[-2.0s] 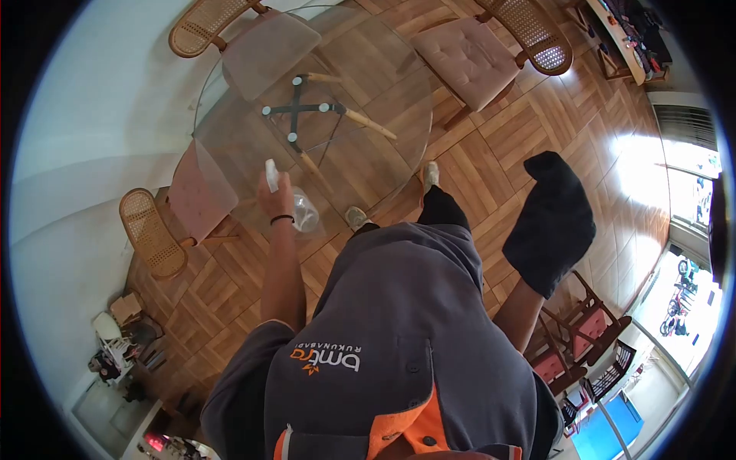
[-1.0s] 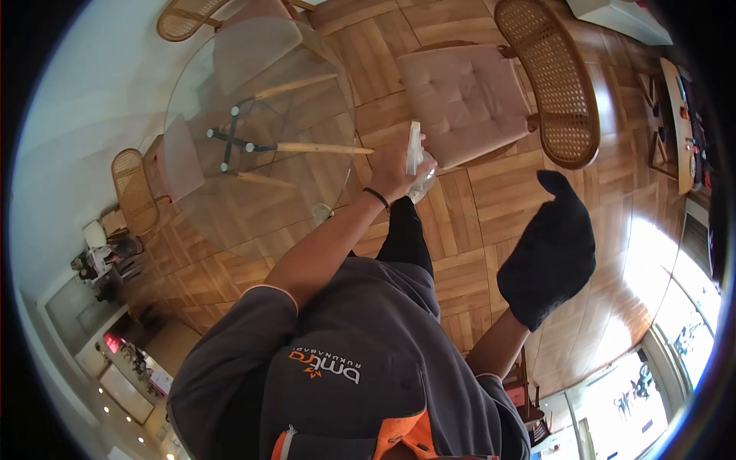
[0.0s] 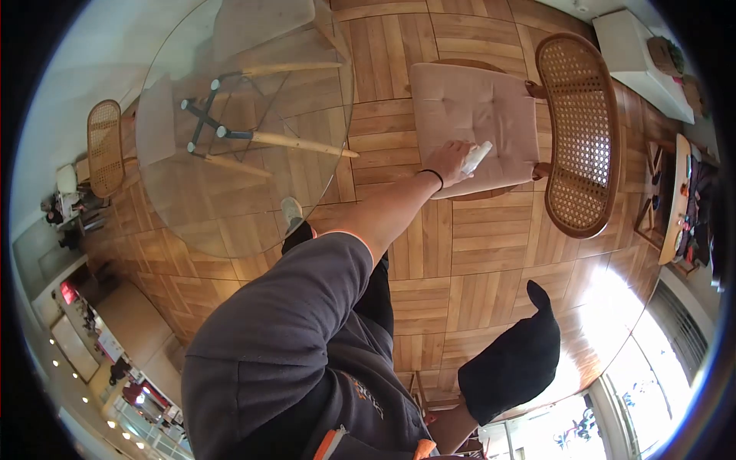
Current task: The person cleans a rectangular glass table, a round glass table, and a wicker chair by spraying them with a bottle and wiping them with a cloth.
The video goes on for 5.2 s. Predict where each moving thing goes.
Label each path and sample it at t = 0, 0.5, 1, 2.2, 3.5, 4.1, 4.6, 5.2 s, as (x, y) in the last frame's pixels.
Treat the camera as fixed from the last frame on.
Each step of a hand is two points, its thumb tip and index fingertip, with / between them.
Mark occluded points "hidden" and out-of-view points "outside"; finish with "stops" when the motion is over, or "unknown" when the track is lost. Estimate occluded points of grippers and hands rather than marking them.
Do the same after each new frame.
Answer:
dark cleaning cloth: (513, 362) (439, 281) (329, 152) (246, 179) (236, 160) (256, 228) (308, 101) (271, 182)
left hand: (472, 174)/(474, 145) (304, 247)/(297, 224) (183, 245)/(189, 244) (220, 169)/(215, 156) (213, 138)/(197, 119) (184, 238)/(189, 238) (176, 234)/(190, 235) (180, 232)/(191, 237)
right hand: (489, 364)/(511, 346) (478, 303)/(459, 241) (324, 182)/(332, 160) (238, 154)/(250, 136) (261, 134)/(281, 107) (239, 235)/(252, 206) (288, 100)/(313, 69) (257, 189)/(269, 153)

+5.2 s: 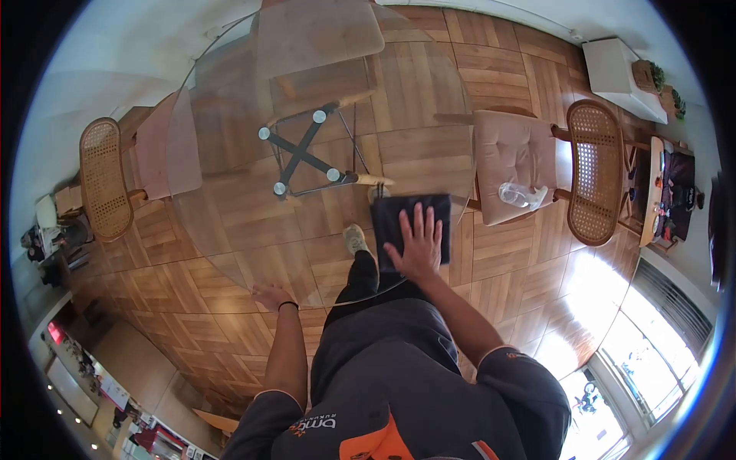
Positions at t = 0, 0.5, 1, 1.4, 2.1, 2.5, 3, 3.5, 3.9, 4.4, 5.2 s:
dark cleaning cloth: (412, 232) (424, 68) (422, 122) (408, 107) (372, 80) (361, 56) (258, 50) (334, 34) (210, 73) (265, 103) (202, 210)
left hand: (251, 284)/(258, 286) (249, 285)/(258, 288) (249, 286)/(257, 289) (249, 286)/(256, 289) (239, 302)/(251, 285) (235, 304)/(248, 286) (235, 305)/(248, 286) (235, 301)/(250, 283) stops
right hand: (389, 238)/(407, 204) (399, 68)/(418, 40) (397, 129)/(416, 96) (382, 117)/(398, 81) (351, 91)/(362, 56) (341, 65)/(352, 32) (241, 66)/(245, 35) (312, 42)/(327, 14) (198, 91)/(197, 62) (254, 121)/(250, 86) (201, 230)/(186, 205)

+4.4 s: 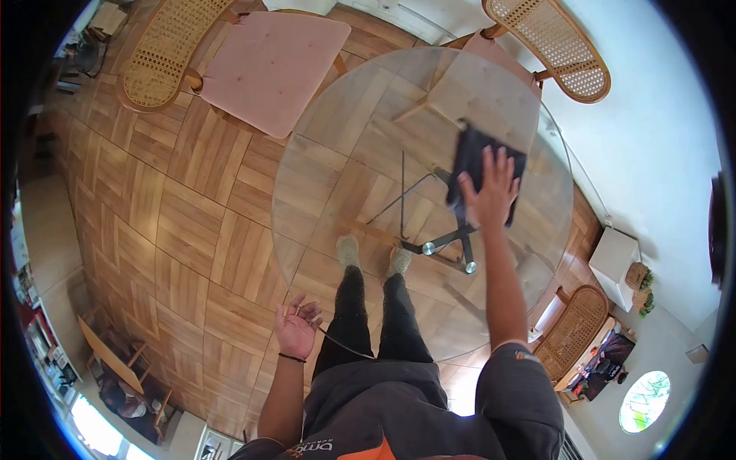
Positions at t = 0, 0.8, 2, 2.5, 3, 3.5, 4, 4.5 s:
dark cleaning cloth: (486, 175) (348, 213) (309, 184) (354, 342) (424, 220) (380, 350) (487, 327) (414, 364)
left hand: (276, 304)/(302, 296) (276, 308)/(301, 300) (290, 331)/(313, 320) (303, 350)/(325, 337) (318, 351)/(341, 339) (314, 345)/(338, 338) (326, 348)/(346, 338) (324, 338)/(337, 328)
right hand: (459, 174)/(486, 146) (323, 230)/(328, 187) (278, 197)/(286, 158) (333, 352)/(338, 329) (393, 220)/(424, 189) (356, 352)/(378, 333) (471, 319)/(499, 311) (392, 364)/(422, 353)

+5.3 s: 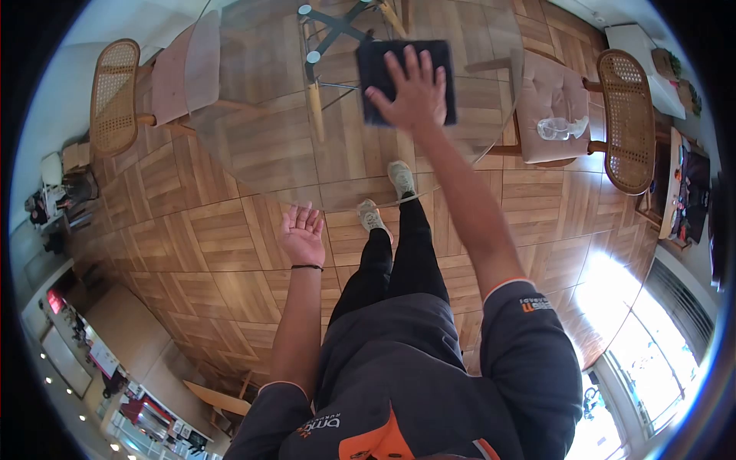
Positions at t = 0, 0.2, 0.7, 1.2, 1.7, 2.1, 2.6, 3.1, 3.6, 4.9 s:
dark cleaning cloth: (406, 83) (340, 143) (437, 59) (380, 16) (258, 83) (443, 0) (429, 117) (238, 125) (222, 9) outside
left hand: (283, 214)/(297, 203) (281, 217)/(296, 204) (269, 215)/(286, 202) (263, 209)/(280, 196) (257, 209)/(273, 195) (257, 207)/(273, 194) (256, 215)/(274, 197) (253, 212)/(272, 198) (259, 213)/(276, 199) (251, 200)/(272, 194)
right hand: (372, 91)/(391, 54) (319, 156)/(327, 112) (407, 59)/(437, 31) (347, 24)/outside (240, 112)/(238, 69) outside (402, 134)/(416, 91) (229, 158)/(216, 122) (203, 29)/(205, 3) outside

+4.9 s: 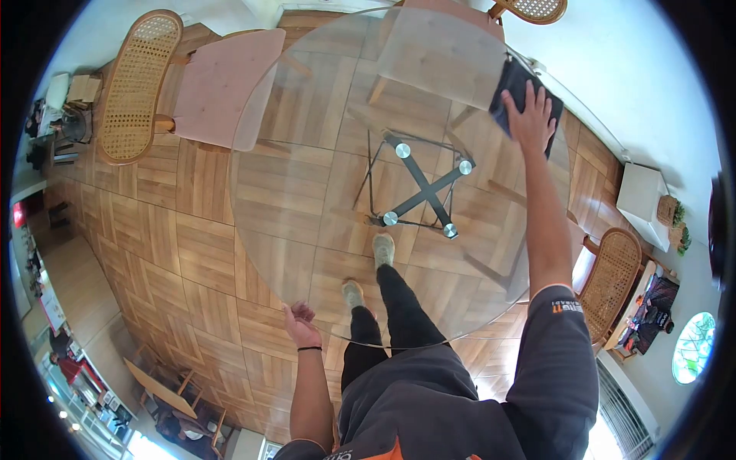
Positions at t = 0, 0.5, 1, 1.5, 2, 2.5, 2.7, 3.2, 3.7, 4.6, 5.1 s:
dark cleaning cloth: (526, 107) (481, 178) (537, 146) (534, 260) (489, 292) (346, 325) (363, 276) (447, 305) (383, 205) (369, 168) (496, 205)
left hand: (280, 306)/(299, 304) (276, 305)/(300, 305) (276, 303)/(301, 305) (272, 316)/(300, 310) (270, 327)/(290, 319) (281, 317)/(300, 307) (277, 316)/(289, 305) (293, 310)/(297, 302) (294, 308)/(295, 297) stops
right hand: (498, 95)/(526, 81) (454, 183)/(481, 145) (514, 134)/(543, 121) (515, 249)/(546, 236) (464, 283)/(499, 268) (316, 337)/(332, 312) (332, 286)/(351, 253) (423, 295)/(456, 279) (352, 214)/(371, 173) (335, 188)/(350, 142) (465, 201)/(496, 174)

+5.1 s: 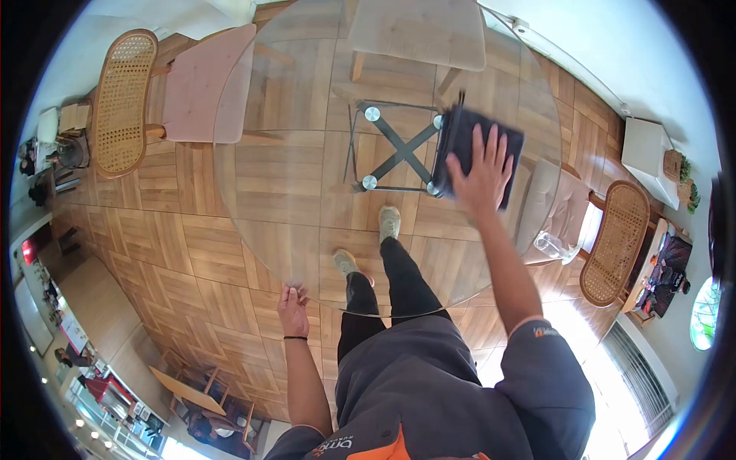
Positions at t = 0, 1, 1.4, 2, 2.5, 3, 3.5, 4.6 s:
dark cleaning cloth: (477, 158) (479, 113) (316, 73) (367, 94) (261, 68) (302, 194) (252, 128) (311, 207)
left hand: (292, 289)/(290, 278) (292, 290)/(290, 278) (293, 290)/(291, 279) (294, 289)/(292, 277) (293, 288)/(291, 276) (293, 287)/(292, 274) (292, 287)/(290, 274) (302, 321)/(305, 306)
right hand: (445, 157)/(473, 125) (446, 111)/(475, 83) (290, 95)/(294, 54) (335, 106)/(353, 64) (235, 90)/(240, 51) (284, 213)/(280, 170) (230, 150)/(230, 109) (283, 212)/(292, 176)

